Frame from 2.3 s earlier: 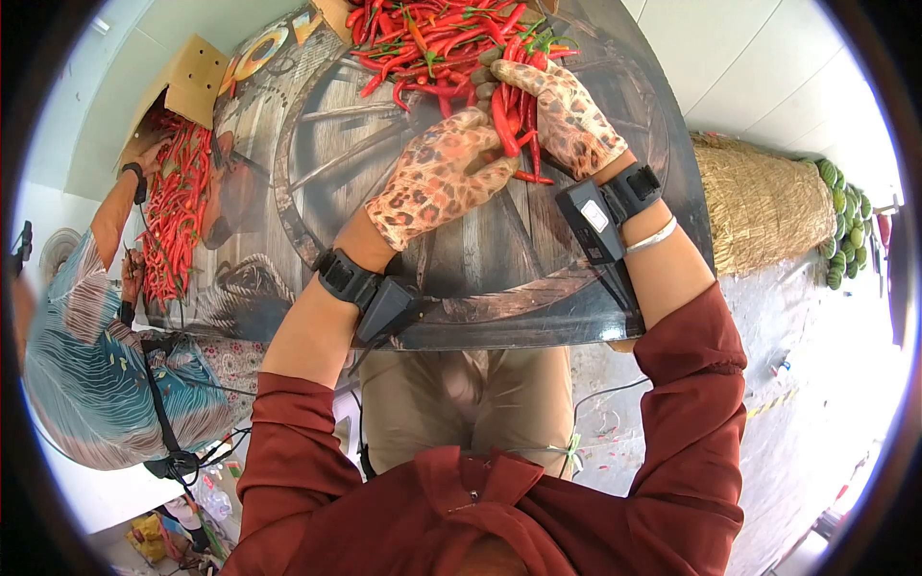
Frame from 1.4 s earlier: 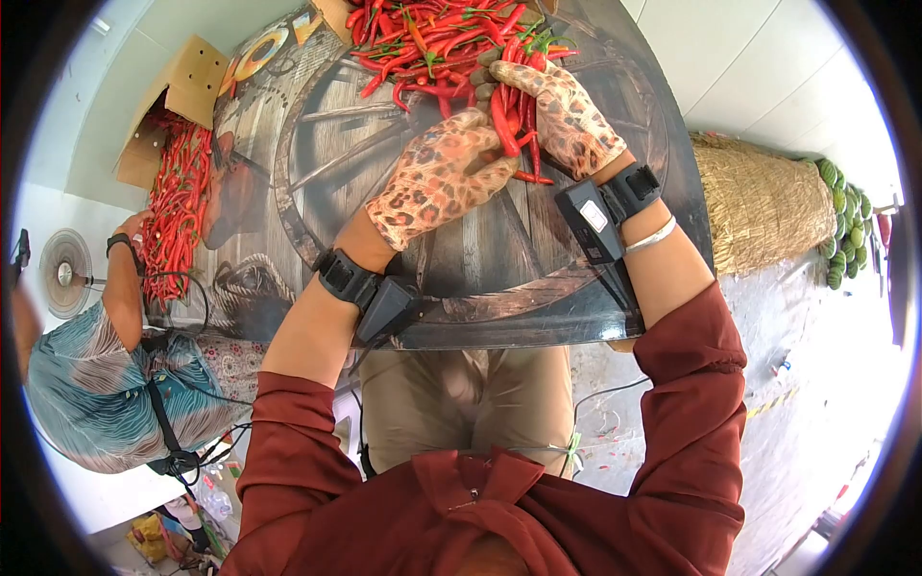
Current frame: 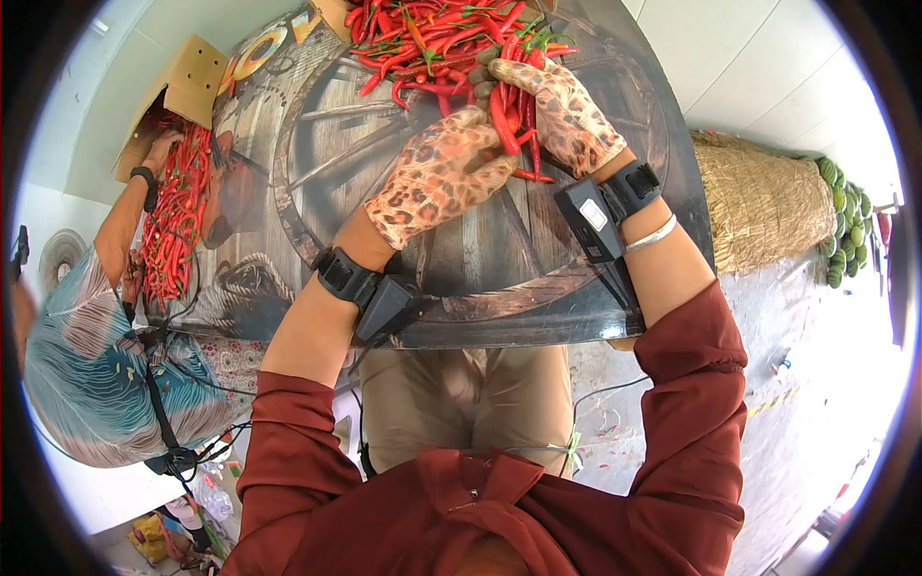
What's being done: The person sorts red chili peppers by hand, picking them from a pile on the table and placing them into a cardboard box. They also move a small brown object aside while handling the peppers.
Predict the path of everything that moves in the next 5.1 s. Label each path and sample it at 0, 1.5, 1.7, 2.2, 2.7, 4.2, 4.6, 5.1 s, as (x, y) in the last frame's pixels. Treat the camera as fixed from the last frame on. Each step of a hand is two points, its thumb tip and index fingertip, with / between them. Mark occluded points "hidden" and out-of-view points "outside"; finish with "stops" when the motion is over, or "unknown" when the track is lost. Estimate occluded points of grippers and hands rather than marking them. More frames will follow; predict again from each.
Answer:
plump red chili pepper: hidden hidden hidden hidden hidden (441, 76) (454, 80) (461, 80)
left hand: (499, 166)/(507, 145) (494, 165)/(506, 142) (498, 167)/(508, 145) (498, 166)/(508, 144) (492, 157)/(493, 136) (414, 79)/(427, 77) (463, 102)/(464, 91) (458, 105)/(465, 82)
right hand: (502, 69)/(489, 64) (500, 69)/(486, 65) (499, 67)/(487, 63) (501, 68)/(487, 63) (522, 55)/(498, 50) (514, 60)/(499, 56) (483, 90)/(468, 92) (471, 100)/(456, 80)

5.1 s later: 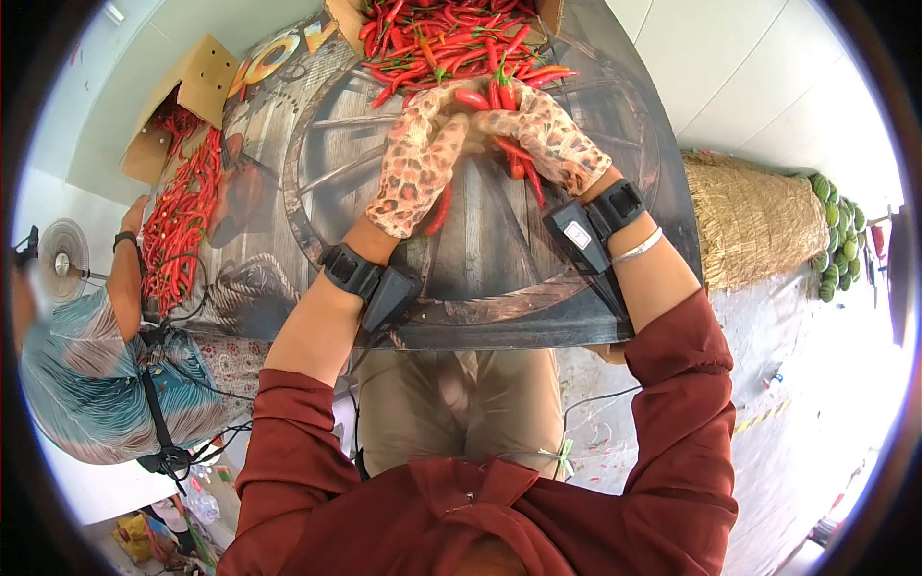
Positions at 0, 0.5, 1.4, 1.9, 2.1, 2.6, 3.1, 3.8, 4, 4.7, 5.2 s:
bunch of red chili peppers: (511, 127) (555, 107) (561, 101) (557, 102) (556, 104) (548, 108) (553, 111) (551, 106) (548, 103) stops
curved red chili pepper: (441, 210) (441, 210) (488, 133) (455, 173) (465, 164) (467, 89) hidden hidden hidden hidden hidden
left hand: (469, 122)/(476, 101) (418, 181)/(436, 171) (469, 141)/(475, 94) (442, 187)/(455, 120) (444, 172)/(460, 117) (472, 103)/(471, 91) (521, 105)/(514, 95) (498, 131)/(488, 85) (442, 149)/(450, 117) (386, 145)/(381, 120) (399, 142)/(392, 114)
right hand: (481, 118)/(467, 99) (541, 81)/(527, 74) (554, 71)/(539, 73) (548, 71)/(536, 71) (546, 72)/(534, 71) (533, 77)/(520, 76) (510, 90)/(512, 79) (536, 81)/(529, 77) (543, 75)/(529, 73) (542, 93)/(524, 65) (541, 95)/(523, 74)

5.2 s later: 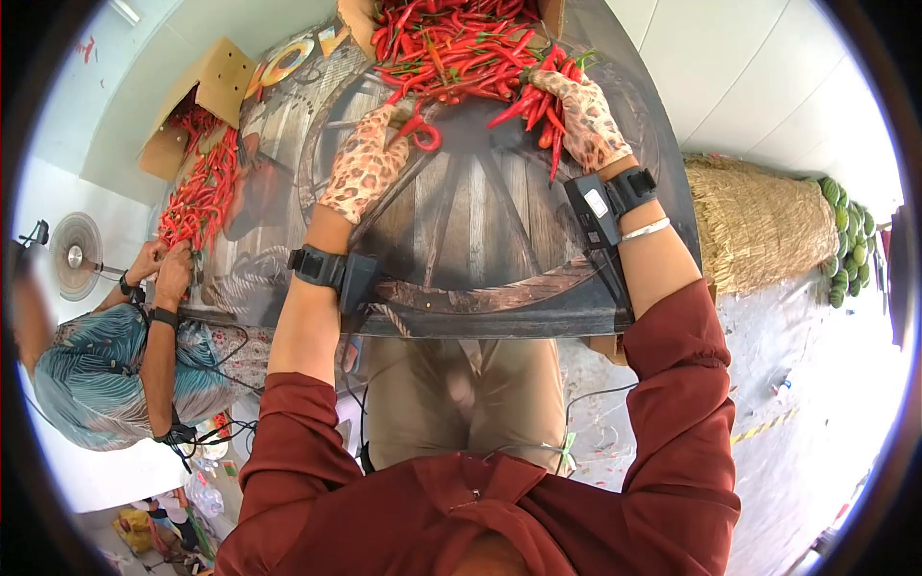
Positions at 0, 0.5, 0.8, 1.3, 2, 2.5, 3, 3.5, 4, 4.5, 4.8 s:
bunch of red chili peppers: (546, 104) (545, 106) (543, 103) (543, 107) (543, 109) (547, 109) (767, 315) (654, 318) hidden hidden hidden
short red chili pepper: (409, 125) (425, 111) (436, 143) (503, 78) hidden hidden hidden hidden hidden hidden hidden
left hand: (409, 141)/(403, 114) (436, 119)/(418, 99) (446, 156)/(432, 135) (517, 82)/(507, 77) (514, 110)/(512, 84) (387, 289)/(404, 266) (474, 272)/(492, 252) (483, 269)/(489, 243) (484, 271)/(493, 246) (512, 229)/(524, 202) (502, 213)/(514, 189)
right hand: (544, 95)/(526, 76) (542, 81)/(524, 78) (539, 87)/(525, 83) (531, 83)/(519, 82) (512, 101)/(513, 85) (532, 106)/(534, 97) (783, 294)/(780, 275) (658, 307)/(670, 302) (708, 287)/(701, 282) (710, 160)/(692, 147) (704, 166)/(687, 160)

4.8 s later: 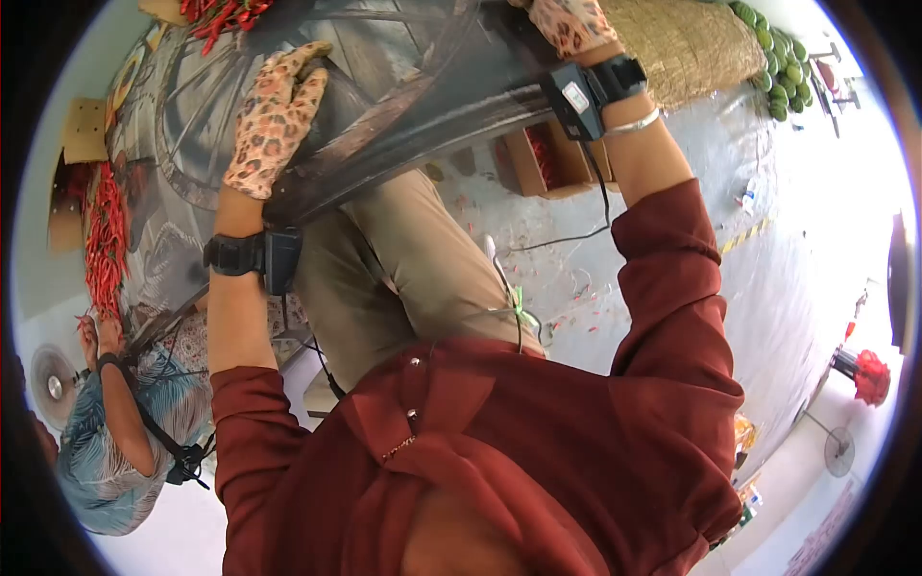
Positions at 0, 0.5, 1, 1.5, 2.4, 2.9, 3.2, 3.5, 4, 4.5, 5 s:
single red chili pepper: hidden hidden hidden hidden hidden hidden (480, 163) (513, 125) hidden hidden hidden
left hand: (316, 77)/(321, 51) (424, 106)/(404, 47) (493, 122)/(513, 51) (525, 121)/(554, 77) (494, 131)/(502, 90) (482, 129)/(488, 93) (478, 138)/(486, 105) (496, 123)/(506, 92) (527, 110)/(564, 77) (523, 121)/(549, 71) (180, 52)/(209, 38)
right hand: outside outside (676, 118)/(653, 108) (515, 175)/(517, 169) (482, 178)/(487, 176) (474, 187)/(479, 188) (475, 188)/(478, 177) (517, 164)/(523, 138) (572, 145)/(575, 130) outside outside

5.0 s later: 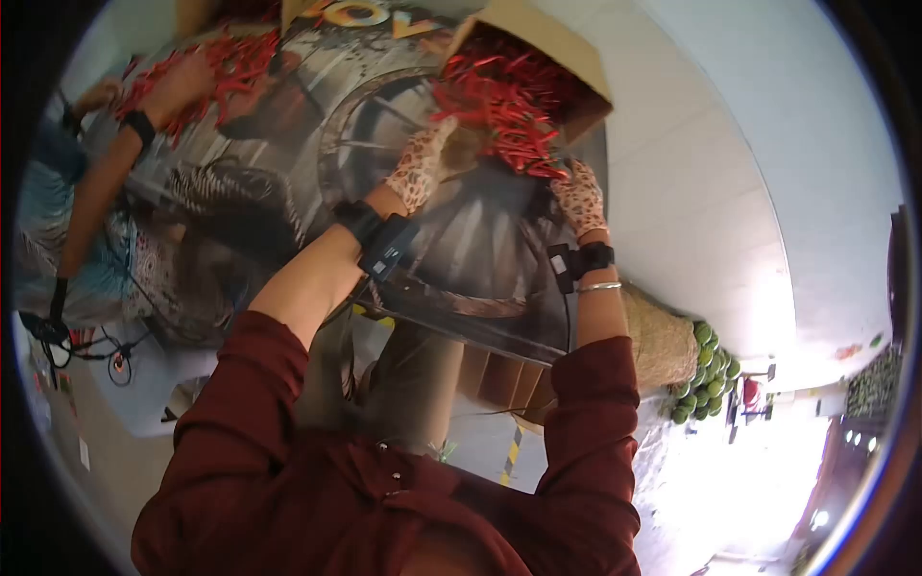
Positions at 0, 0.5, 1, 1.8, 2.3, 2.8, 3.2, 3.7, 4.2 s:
small handful of red chili peppers: hidden hidden hidden (427, 116) (450, 145) (444, 138) stops
small reddish-brown pepper: hidden hidden hidden hidden hidden hidden (552, 184) (551, 189) (531, 166)
left hand: (453, 116)/(469, 136) (534, 199)/(548, 210) (465, 127)/(472, 132) (438, 113)/(448, 120) (454, 124)/(466, 119) (449, 127)/(456, 113) (440, 115)/(449, 112) stops
right hand: (557, 180)/(568, 160) (581, 265)/(590, 255) (455, 147)/(464, 139) (492, 175)/(519, 154) (506, 138)/(511, 129) (501, 147)/(510, 121) (551, 193)/(552, 168) (544, 199)/(551, 187) (522, 178)/(536, 170)

